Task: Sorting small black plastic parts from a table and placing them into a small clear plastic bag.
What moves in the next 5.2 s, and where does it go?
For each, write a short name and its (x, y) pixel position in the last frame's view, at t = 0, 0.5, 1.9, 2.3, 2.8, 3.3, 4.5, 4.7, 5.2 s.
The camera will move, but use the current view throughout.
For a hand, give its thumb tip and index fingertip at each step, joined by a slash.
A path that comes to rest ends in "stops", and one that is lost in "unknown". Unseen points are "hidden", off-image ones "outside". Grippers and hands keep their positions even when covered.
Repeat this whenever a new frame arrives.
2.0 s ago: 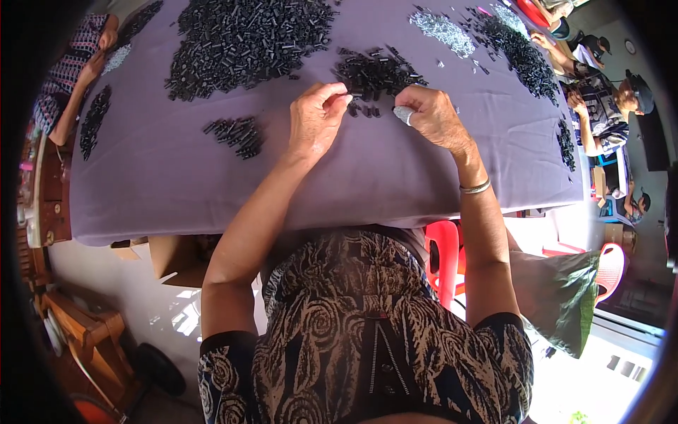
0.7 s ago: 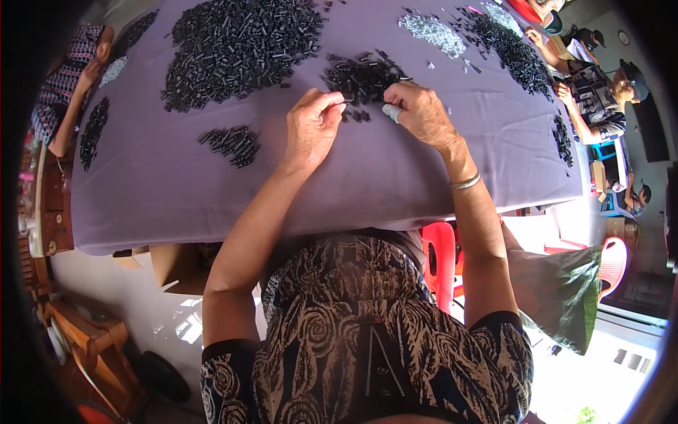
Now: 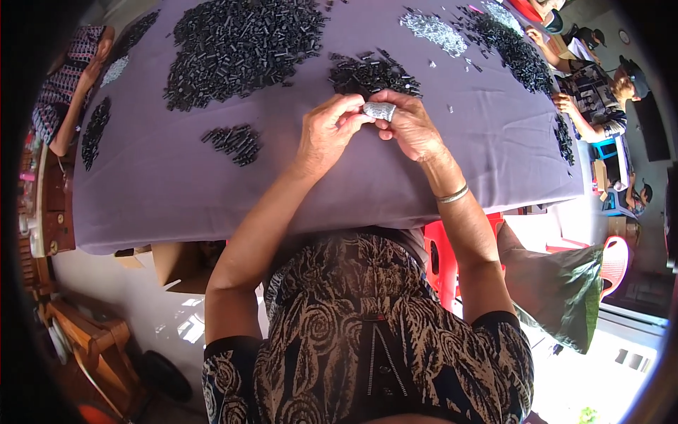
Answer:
small black plastic tube: (362, 109) (355, 104) (358, 99) (358, 98) (347, 103) (345, 93) (344, 94) (351, 97) (356, 101)
small clear plastic piece: (449, 108) hidden (374, 92) (361, 94) hidden hidden hidden hidden hidden
left hand: (363, 118)/(363, 101) (355, 110)/(353, 101) (355, 106)/(356, 96) (353, 106)/(354, 94) (344, 107)/(347, 93) (346, 98)/(343, 88) (346, 99)/(343, 89) (352, 101)/(350, 92) (354, 106)/(355, 95)
right hand: (374, 109)/(369, 109) (454, 105)/(446, 93) (383, 89)/(377, 87) (372, 93)/(368, 90) (360, 104)/(358, 94) (438, 93)/(427, 80) (377, 126)/(366, 113) (373, 120)/(373, 99) (363, 114)/(360, 83)

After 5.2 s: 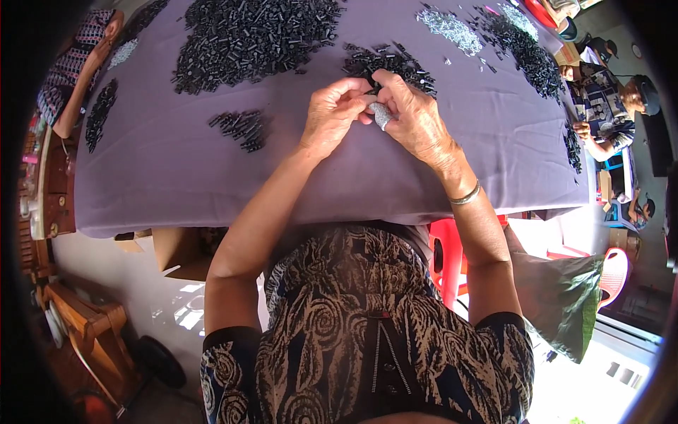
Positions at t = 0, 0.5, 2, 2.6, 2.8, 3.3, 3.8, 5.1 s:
small black plastic tube: (372, 92) (370, 88) (372, 90) (376, 90) (380, 91) (380, 105) hidden hidden
left hand: (369, 97)/(371, 86) (367, 92)/(367, 81) (370, 96)/(370, 87) (373, 98)/(374, 88) (377, 98)/(378, 88) (391, 113)/(395, 88) (391, 106)/(395, 93) (353, 119)/(353, 103)
right hand: (378, 106)/(377, 74) (386, 91)/(378, 104) (379, 83)/(381, 98) (404, 71)/(393, 103) (407, 71)/(382, 106) (389, 91)/(376, 108) (395, 89)/(384, 119) (425, 109)/(424, 102)

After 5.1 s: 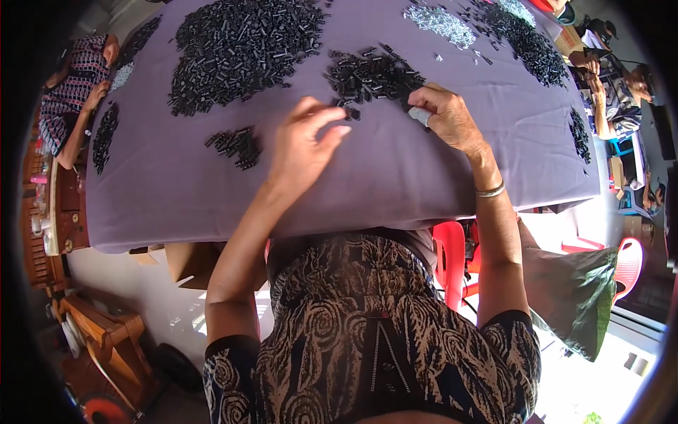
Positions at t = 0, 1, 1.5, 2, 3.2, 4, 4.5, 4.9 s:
small black plastic tube: (354, 113) (365, 120) (362, 116) (359, 115) (354, 112) (357, 106) (354, 105) (329, 86)
small clear plastic piece: (438, 57) (438, 57) (442, 57) hidden hidden (382, 96) (354, 99) hidden
left hand: (342, 128)/(340, 113) (363, 129)/(363, 118) (359, 122)/(363, 112) (359, 121)/(361, 111) (349, 119)/(351, 105) (358, 115)/(359, 102) (361, 114)/(362, 105) (330, 96)/(328, 83)
right hand: (419, 110)/(417, 103) (372, 122)/(369, 120) (444, 51)/(442, 46) (452, 72)/(449, 73) (455, 81)/(456, 76) (394, 97)/(386, 91) (360, 98)/(356, 96) (403, 61)/(392, 69)

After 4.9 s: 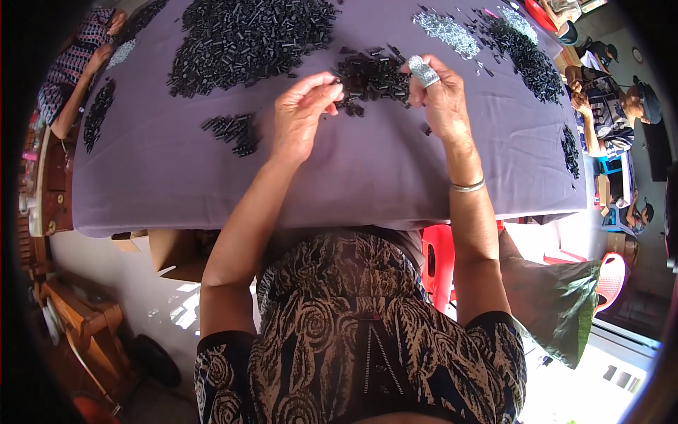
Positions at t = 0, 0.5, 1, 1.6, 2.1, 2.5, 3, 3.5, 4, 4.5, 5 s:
small black plastic tube: (337, 81) (334, 82) (347, 90) (365, 103) (366, 106) (367, 110) (372, 103) (376, 108) (367, 108) (358, 109) (349, 110)
left hand: (336, 91)/(335, 77) (334, 88)/(331, 78) (346, 97)/(346, 87) (360, 110)/(363, 98) (362, 113)/(364, 102) (366, 117)/(367, 110) (366, 110)/(368, 100) (371, 116)/(374, 105) (363, 116)/(371, 114) (353, 109)/(363, 116) (341, 121)/(340, 112)
right hand: (412, 64)/(400, 71) (374, 111)/(369, 103) (371, 106)/(370, 103) (379, 95)/(375, 92) (376, 100)/(373, 100) (375, 105)/(373, 105) (399, 80)/(380, 96) (386, 102)/(375, 124) (357, 113)/(369, 137) (349, 113)/(355, 134) (378, 98)/(351, 131)

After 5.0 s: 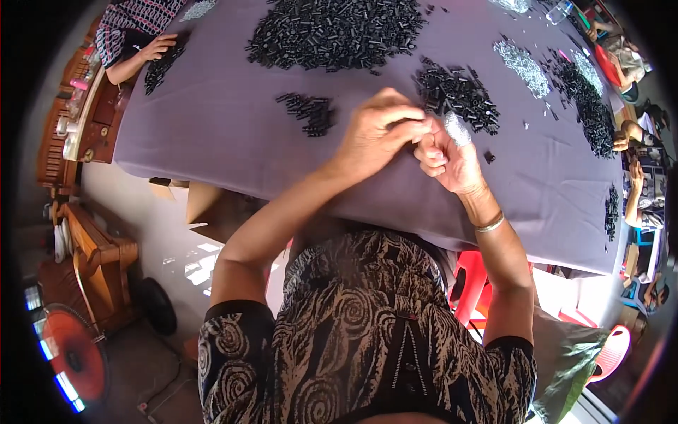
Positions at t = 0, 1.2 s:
small black plastic tube: (428, 118) (514, 116)
left hand: (418, 126)/(419, 117) (513, 122)/(515, 112)
right hand: (457, 114)/(425, 138) (517, 119)/(521, 118)

